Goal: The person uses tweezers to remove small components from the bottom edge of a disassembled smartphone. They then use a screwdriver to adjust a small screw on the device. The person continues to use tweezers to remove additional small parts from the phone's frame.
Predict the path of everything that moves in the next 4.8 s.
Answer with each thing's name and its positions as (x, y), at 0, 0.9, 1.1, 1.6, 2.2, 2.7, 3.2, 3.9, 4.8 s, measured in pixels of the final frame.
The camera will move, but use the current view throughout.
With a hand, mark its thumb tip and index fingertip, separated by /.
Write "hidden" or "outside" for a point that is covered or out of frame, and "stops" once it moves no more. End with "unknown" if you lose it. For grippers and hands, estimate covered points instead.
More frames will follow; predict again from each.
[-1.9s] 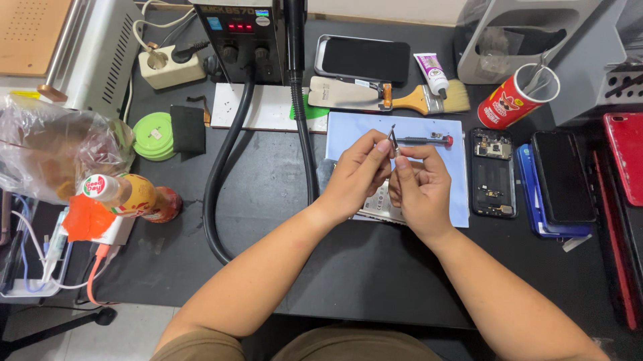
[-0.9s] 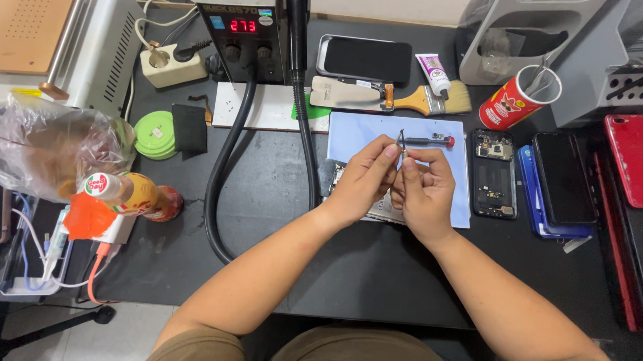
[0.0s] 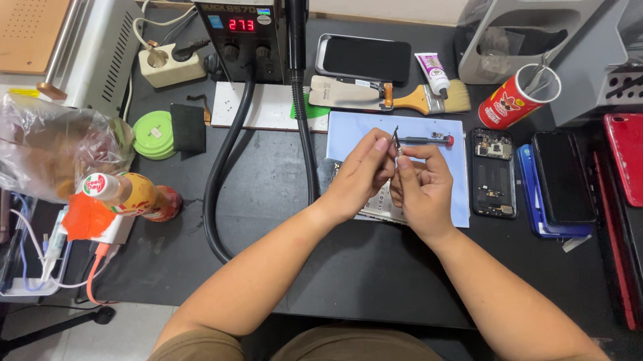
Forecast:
silver craft knife: (399, 151) (400, 152) (404, 152) (405, 152) (399, 147) (397, 149) (398, 150) (402, 153) (436, 144)
left hand: (381, 144)/(391, 158) (388, 145)/(396, 159) (392, 147)/(400, 159) (393, 148)/(402, 159) (381, 142)/(391, 154) (383, 143)/(388, 152) (382, 143)/(387, 160) (388, 146)/(390, 164) (362, 126)/(377, 139)
right hand: (401, 163)/(401, 153) (404, 163)/(404, 157) (406, 163)/(407, 155) (408, 162)/(410, 155) (403, 158)/(403, 150) (403, 161)/(402, 149) (402, 162)/(402, 155) (406, 163)/(405, 156) (440, 148)/(436, 142)

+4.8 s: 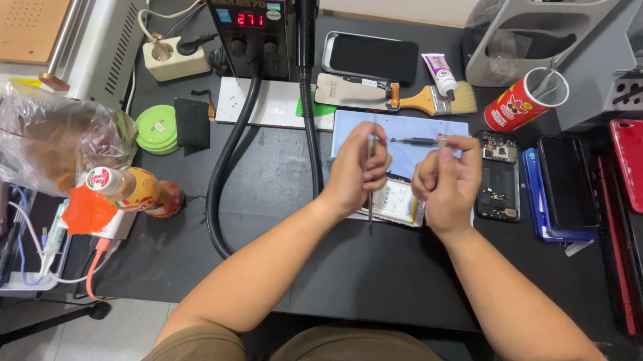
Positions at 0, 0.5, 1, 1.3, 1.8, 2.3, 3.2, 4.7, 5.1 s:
metal tweezers: (370, 178) (339, 135) (336, 137) (342, 147) (340, 145) (342, 150) (341, 145) (342, 156) (344, 152)
silver craft knife: (442, 146) (413, 160) (400, 166) (407, 126) (395, 113) (435, 106) (423, 127) (446, 103) (452, 133)
left hand: (368, 127)/(382, 140) (326, 104)/(346, 112) (315, 102)/(338, 111) (326, 103)/(347, 111) (319, 101)/(343, 111) (319, 101)/(345, 113) (318, 100)/(346, 115) (328, 105)/(351, 118) (333, 106)/(352, 117)
right hand: (446, 151)/(442, 145) (404, 168)/(404, 157) (394, 176)/(397, 171) (396, 133)/(400, 130) (389, 119)/(394, 118) (431, 112)/(436, 109) (420, 139)/(424, 135) (434, 107)/(445, 110) (455, 138)/(457, 132)

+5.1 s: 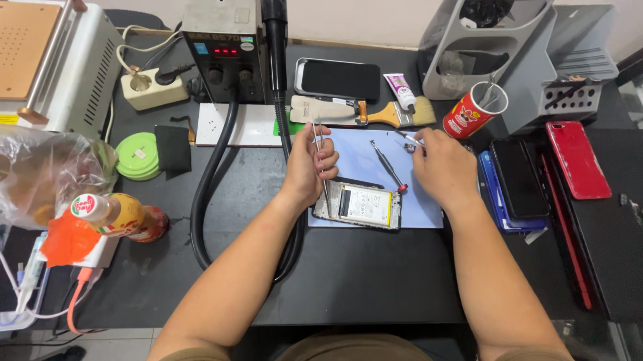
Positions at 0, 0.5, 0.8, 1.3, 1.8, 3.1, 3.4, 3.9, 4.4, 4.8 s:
metal tweezers: (320, 164) (321, 166) (322, 164) (325, 167) (328, 154) (402, 131) (415, 128) (392, 149) (387, 150) (386, 149)
silver craft knife: (415, 142) (425, 140) (437, 142) (407, 149) (397, 154) stops
phone frame with battery and silver backplate: (358, 204) (358, 204) (358, 204) (358, 204) (358, 204) (358, 205) (359, 148) (333, 145) stops
left hand: (308, 124)/(326, 133) (310, 123)/(328, 135) (313, 125)/(329, 135) (321, 132)/(330, 137) (318, 130)/(326, 133) (366, 230)/(376, 187) (354, 160)/(366, 140) (312, 116)/(358, 126) (308, 117)/(356, 128) (310, 117)/(357, 121)
right hand: (417, 147)/(419, 141) (423, 142)/(425, 137) (430, 139)/(434, 137) (405, 150)/(407, 146) (398, 160)/(401, 157) (400, 140)/(405, 129) (410, 136)/(424, 125) (385, 148)/(391, 135) (378, 152)/(382, 138) (383, 149)/(386, 140)

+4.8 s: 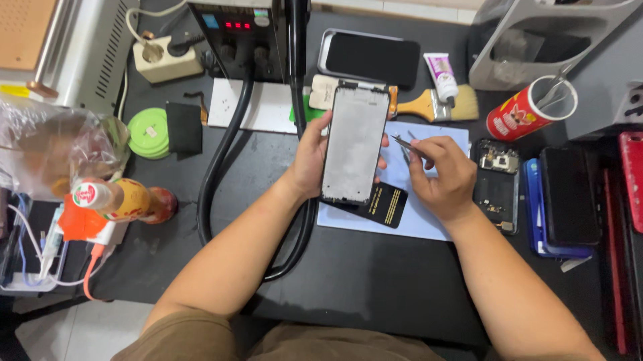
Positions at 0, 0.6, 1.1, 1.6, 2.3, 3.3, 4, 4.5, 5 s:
metal tweezers: (417, 152) (377, 195) (378, 197) (385, 202) stops
phone frame with battery and silver backplate: (355, 143) (335, 128) (341, 130) (329, 127) (332, 127) (327, 126) (328, 129) stops
left hand: (329, 108)/(386, 115) (300, 98)/(363, 96) (304, 104)/(366, 102) (283, 109)/(354, 92) (284, 113)/(360, 102) (279, 112)/(351, 98) (279, 111)/(353, 98) (281, 113)/(355, 100) (284, 112)/(357, 103)
right hand: (413, 151)/(417, 143) (365, 196)/(359, 191) (365, 197)/(358, 192) (365, 199)/(354, 193) (364, 197)/(355, 190) (359, 195)/(355, 190) (358, 197)/(357, 193) stops

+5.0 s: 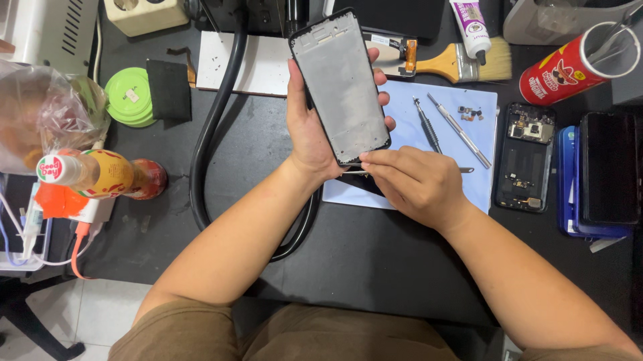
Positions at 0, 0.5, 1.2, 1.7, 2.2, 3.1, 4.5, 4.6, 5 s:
metal tweezers: (405, 169) (404, 171) (406, 172) (405, 177) (403, 185) (405, 185) (436, 167) (459, 154) (461, 139)
phone frame with battery and silver backplate: (340, 87) (341, 88) (341, 87) (344, 89) (352, 92) (352, 99) (383, 135) (376, 144) (355, 165)
left hand: (283, 62)/(374, 51) (285, 62)/(375, 51) (284, 60)/(376, 51) (290, 60)/(383, 53) (304, 56)/(392, 58) (297, 60)/(379, 66) (372, 87)/(416, 125) (386, 93)/(415, 146) (401, 111)/(406, 173)
right hand: (371, 168)/(371, 165) (371, 168)/(370, 165) (371, 168)/(371, 167) (372, 170)/(372, 169) (374, 182)/(374, 183) (377, 184)/(371, 184) (401, 156)/(437, 137) (427, 140)/(475, 113) (432, 126)/(426, 127)

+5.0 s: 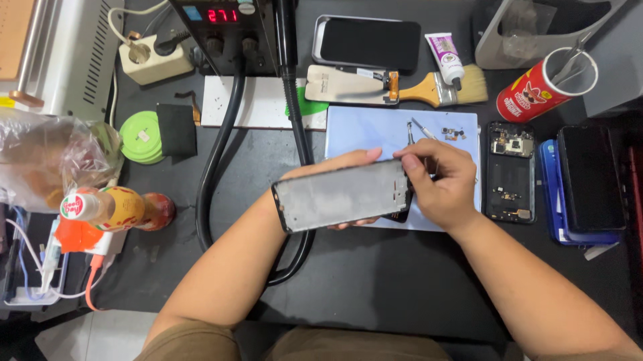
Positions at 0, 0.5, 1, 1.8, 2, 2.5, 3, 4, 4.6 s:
metal tweezers: (432, 168) (455, 164) (456, 172) (459, 194) (458, 195) (458, 194) (458, 195) (462, 200) (449, 209)
phone frame with battery and silver backplate: (342, 196) (378, 105) (315, 29) (401, 77) (402, 78) (405, 82) (410, 89) (411, 96) (402, 88)
left hand: (376, 148)/(387, 200) (344, 135)/(385, 115) (254, 29)/(376, 14) (330, 86)/(425, 94) (332, 90)/(426, 97) (342, 94)/(432, 92) (351, 93)/(435, 99) (362, 88)/(438, 102) (350, 82)/(443, 99)
right hand: (406, 159)/(402, 159) (453, 126)/(446, 138) (509, 112)/(534, 96) (407, 196)/(388, 180) (402, 195)/(387, 182) (404, 197)/(389, 181) (399, 198)/(388, 182) (402, 203)/(390, 188) (394, 207)/(380, 187)

